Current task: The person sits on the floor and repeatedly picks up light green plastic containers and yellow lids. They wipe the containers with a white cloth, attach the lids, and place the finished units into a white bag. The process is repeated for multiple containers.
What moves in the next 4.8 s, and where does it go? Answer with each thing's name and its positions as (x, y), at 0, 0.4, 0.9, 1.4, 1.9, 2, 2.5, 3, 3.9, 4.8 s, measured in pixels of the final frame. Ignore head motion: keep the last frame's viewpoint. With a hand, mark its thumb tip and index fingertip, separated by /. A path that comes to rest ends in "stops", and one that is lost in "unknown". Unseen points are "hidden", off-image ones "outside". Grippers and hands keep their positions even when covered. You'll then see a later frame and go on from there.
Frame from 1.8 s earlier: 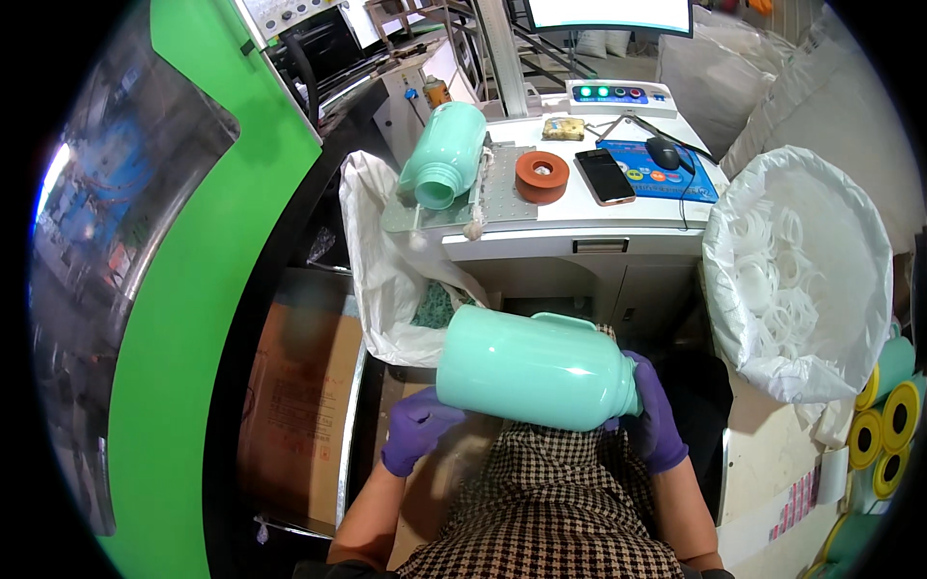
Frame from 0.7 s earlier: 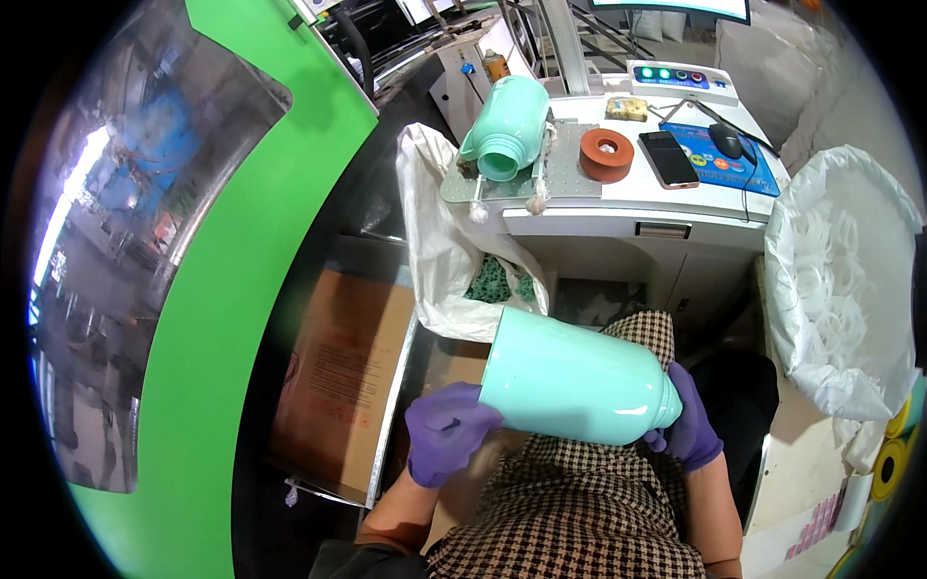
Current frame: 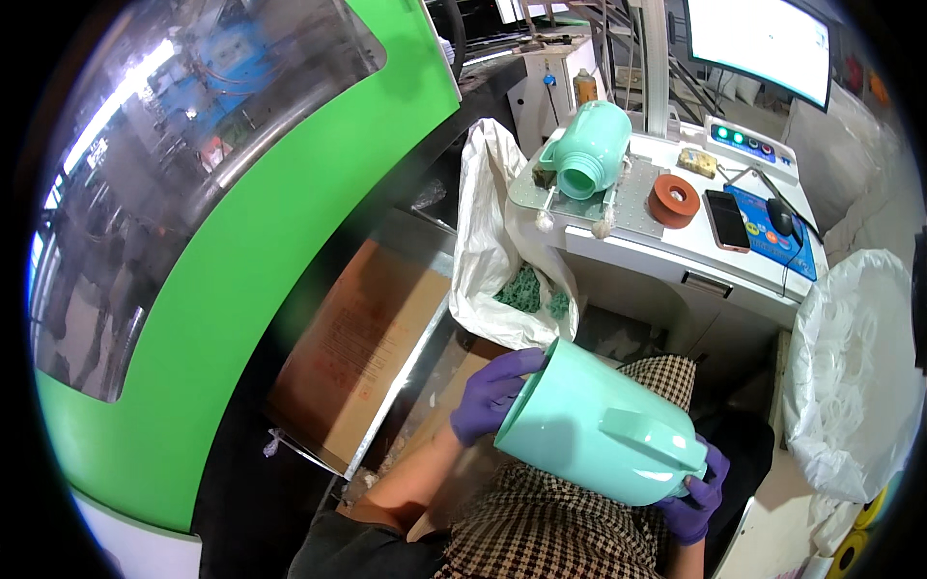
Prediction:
light green plastic jug: (601, 427) (617, 378) (574, 380) (590, 369) (599, 375) (603, 377) (552, 420) (584, 394) (585, 383) (585, 372)
translucent white ring: hidden hidden hidden hidden hidden hidden hidden hidden (767, 374) (618, 399)
green plastic scrap piece: hidden (651, 422) hidden hidden hidden (661, 441) hidden hidden hidden hidden
left hand: (534, 402)/(544, 382) (583, 436)/(584, 379) (621, 439)/(641, 386) (637, 442)/(665, 422) (646, 449)/(675, 418) (648, 447)/(674, 413) (558, 460)/(557, 423) (589, 429)/(587, 393) (601, 419)/(597, 362) (612, 428)/(630, 361)
right hand: (647, 493)/(680, 477) (619, 435)/(689, 373) (613, 448)/(624, 415) (628, 472)/(628, 455) (643, 472)/(643, 488) (655, 469)/(651, 492) (576, 327)/(586, 270) (841, 382)/(851, 373) (789, 394)/(797, 367) (624, 417)/(619, 403)

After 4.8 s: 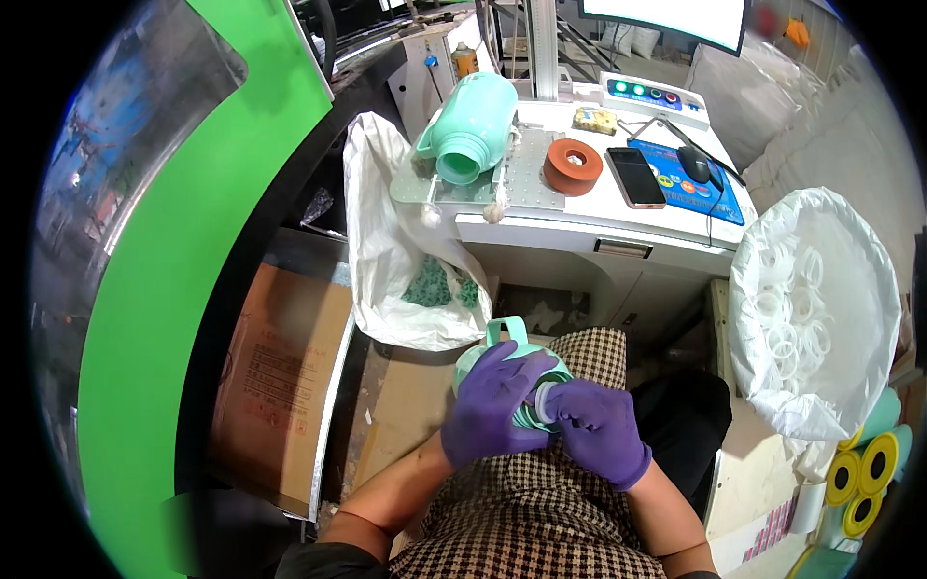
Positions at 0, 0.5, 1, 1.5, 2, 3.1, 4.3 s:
light green plastic jug: (504, 376) (491, 383) (496, 378) (496, 378) (507, 378) (579, 413) (432, 380)
left hand: (549, 427)/(552, 358) (569, 433)/(585, 370) (580, 429)/(614, 369) (587, 424)/(632, 379) (578, 429)/(606, 373) (517, 473)/(549, 492) (383, 444)/(357, 415)
right hand: (558, 417)/(548, 406) (582, 415)/(568, 407) (598, 422)/(587, 412) (606, 419)/(596, 406) (588, 434)/(574, 425) (761, 538)/(765, 540) (561, 262)/(558, 222)

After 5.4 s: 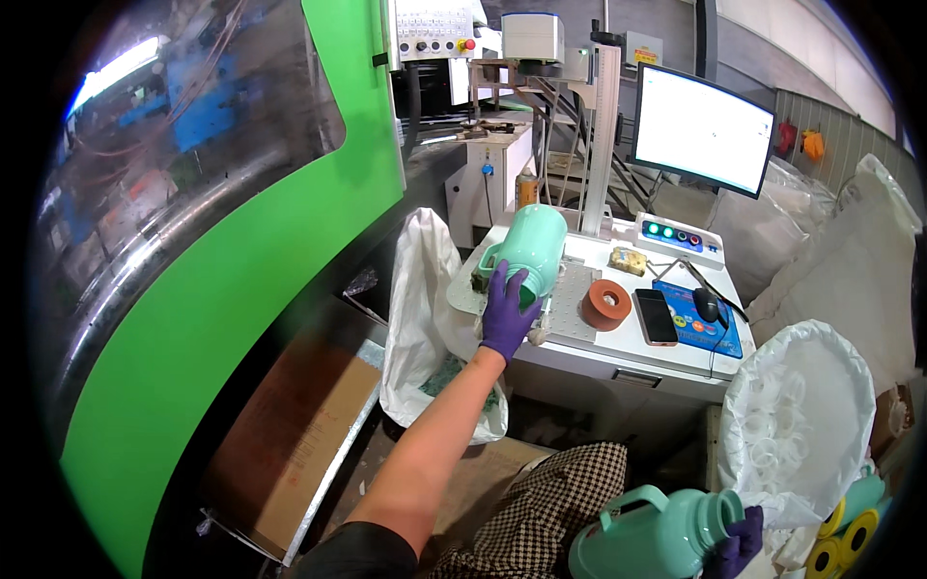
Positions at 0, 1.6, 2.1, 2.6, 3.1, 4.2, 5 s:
light green plastic jug: (655, 536) (613, 468) (568, 482) (642, 545) (678, 539) (889, 439) hidden
yellow round lid: hidden hidden (734, 570) (744, 561) (720, 570) (858, 467) hidden
left hand: (538, 303)/(523, 272) (559, 450)/(555, 400) (488, 441)/(511, 429) (573, 477)/(586, 483) (582, 474)/(593, 470) (614, 530)/(627, 516) (454, 477)/(459, 467)

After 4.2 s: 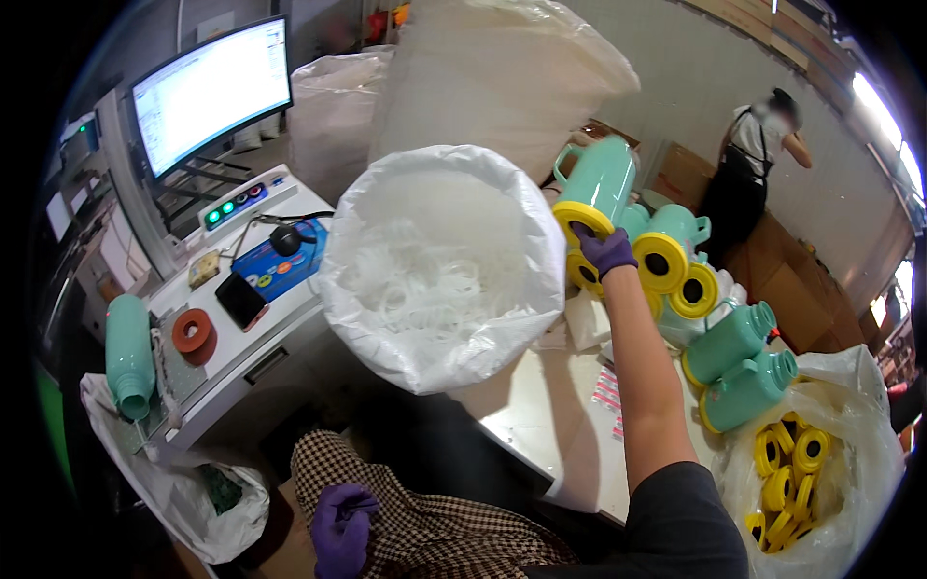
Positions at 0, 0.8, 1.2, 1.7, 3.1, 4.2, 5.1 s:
light green plastic jug: hidden hidden outside outside (228, 563) (259, 558) outside
green plastic scrap piece: hidden hidden hidden hidden (287, 549) hidden (271, 513)
left hand: (360, 511)/(358, 490) (266, 570)/(261, 560) outside outside (319, 554)/(261, 527) (362, 556)/(344, 538) (341, 572)/(301, 561)
right hand: (585, 229)/(606, 230) outside outside outside (314, 578)/(259, 530) (370, 552)/(376, 545) (254, 498)/(213, 482)

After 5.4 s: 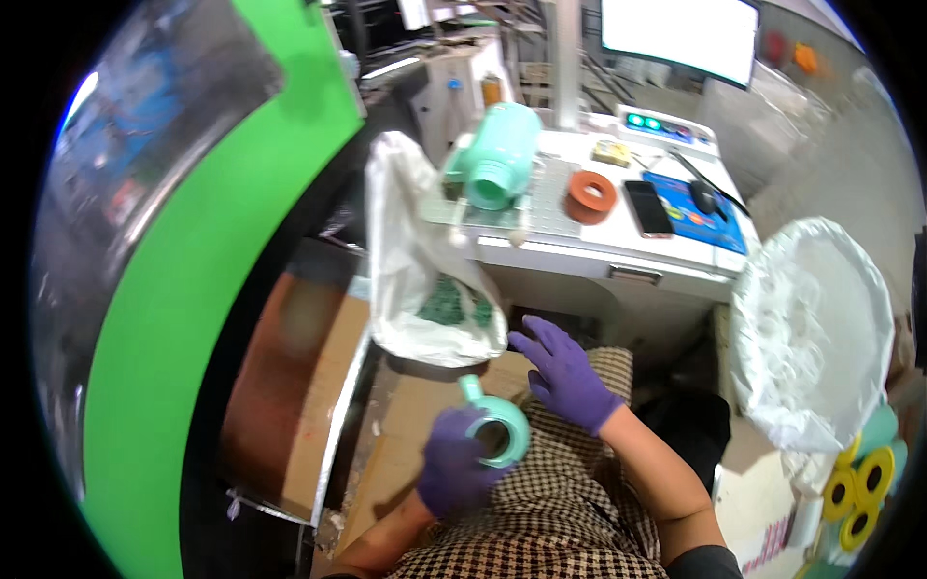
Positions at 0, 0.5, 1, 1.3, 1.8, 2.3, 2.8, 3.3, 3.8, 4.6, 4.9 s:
light green plastic jug: (494, 427) (541, 407) (501, 416) (504, 413) (501, 407) (508, 409) (505, 402) (582, 377) (584, 425) (592, 430) (593, 428)
red and white sticker: hidden hidden hidden hidden hidden hidden hidden hidden hidden (653, 408) (627, 396)
left hand: (507, 464)/(493, 442) (560, 457)/(545, 434) (553, 463)/(531, 450) (558, 461)/(550, 436) (554, 450)/(541, 402) (543, 454)/(541, 397) (547, 465)/(561, 411) (543, 472)/(570, 464) (521, 499)/(529, 510) (532, 477)/(557, 489) (542, 514)/(564, 510)
right hand: (539, 375)/(520, 337) (793, 361)/(799, 340) (834, 331)/(835, 331) (833, 337)/(836, 336) (800, 362)/(811, 356) (549, 456)/(542, 446) (556, 461)/(554, 453) (637, 501)/(644, 485) (742, 569)/(749, 569) (667, 408)/(663, 412) (641, 396)/(653, 388)

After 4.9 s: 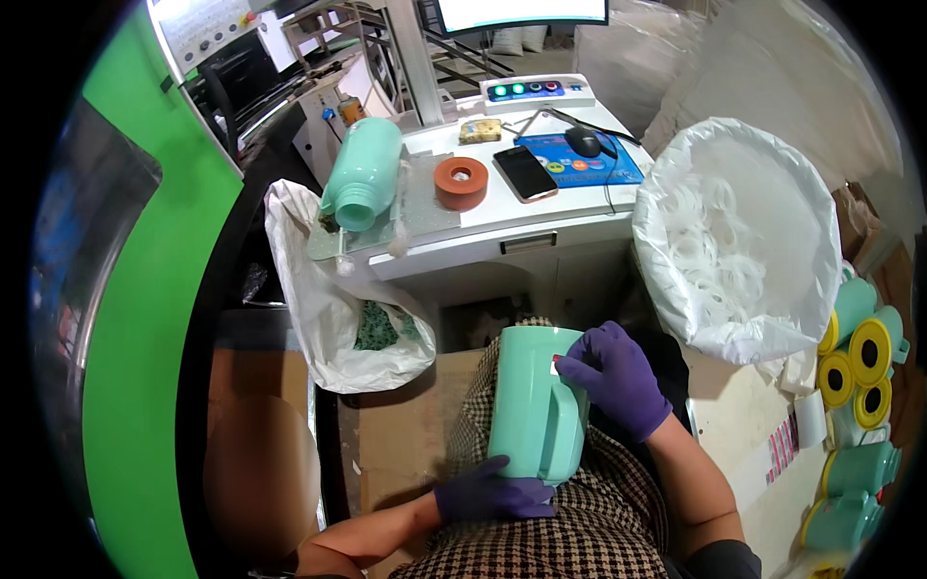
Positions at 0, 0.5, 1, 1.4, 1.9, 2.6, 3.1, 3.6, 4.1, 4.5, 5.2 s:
light green plastic jug: (364, 174) (364, 174) (518, 396) (618, 428) (587, 438) (575, 422) (575, 363) (528, 376) (588, 428) (596, 409) (701, 464)
light green plastic jug: (537, 405) (324, 416) (312, 244) (357, 172) (372, 169) stops
yellow round lid: hidden hidden hidden hidden hidden hidden (807, 510) (739, 437) (697, 394) (680, 393) (737, 505)
left hand: (520, 501)/(541, 492) (317, 484)/(291, 469) (352, 321)/(302, 302) (390, 217)/(361, 192) (491, 335)/(485, 264) (554, 355)/(564, 328) (468, 318)/(495, 313) (429, 379)/(441, 366) (491, 409)/(495, 389) (479, 401)/(488, 388) (595, 377)/(606, 367)
right hand: (570, 361)/(582, 348) (410, 243)/(389, 224) (596, 439)/(618, 402) (657, 441)/(681, 424) (557, 431)/(573, 391) outside (814, 529)/(840, 491) (730, 455)/(752, 427) (712, 434)/(724, 390) (690, 425)/(689, 383) (778, 468)/(763, 413)

